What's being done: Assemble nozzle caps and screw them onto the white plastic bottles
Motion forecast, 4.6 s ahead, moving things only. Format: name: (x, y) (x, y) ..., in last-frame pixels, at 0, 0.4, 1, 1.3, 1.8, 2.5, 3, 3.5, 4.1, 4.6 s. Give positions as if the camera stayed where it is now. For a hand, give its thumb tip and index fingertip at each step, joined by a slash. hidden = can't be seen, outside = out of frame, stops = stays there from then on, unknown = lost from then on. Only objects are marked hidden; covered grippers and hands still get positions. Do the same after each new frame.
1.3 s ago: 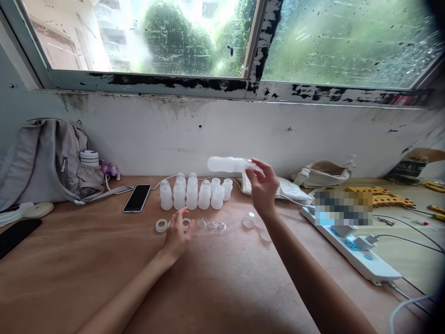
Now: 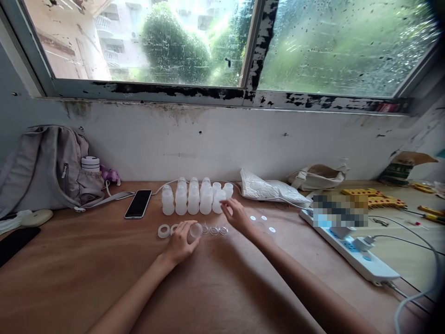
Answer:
white plastic screw ring: (195, 231) (209, 240) (212, 247) (213, 245) (213, 249) (214, 240) (213, 244) (214, 250) stops
clear silicone nozzle: (224, 230) (221, 237) (217, 251) (216, 246) (216, 247) (215, 239) (214, 243) stops
left hand: (198, 237)/(198, 224) (212, 245)/(208, 234) (215, 256)/(211, 243) (213, 254)/(213, 236) (214, 259)/(219, 238) (213, 244)/(214, 235) (211, 246)/(211, 240) (212, 241)/(212, 246) stops
right hand: (223, 205)/(219, 202) (225, 238)/(221, 232) (222, 261)/(211, 244) (225, 260)/(217, 247) (221, 245)/(217, 238) (216, 244)/(214, 236) (213, 245)/(213, 242) (214, 242)/(215, 248) stops

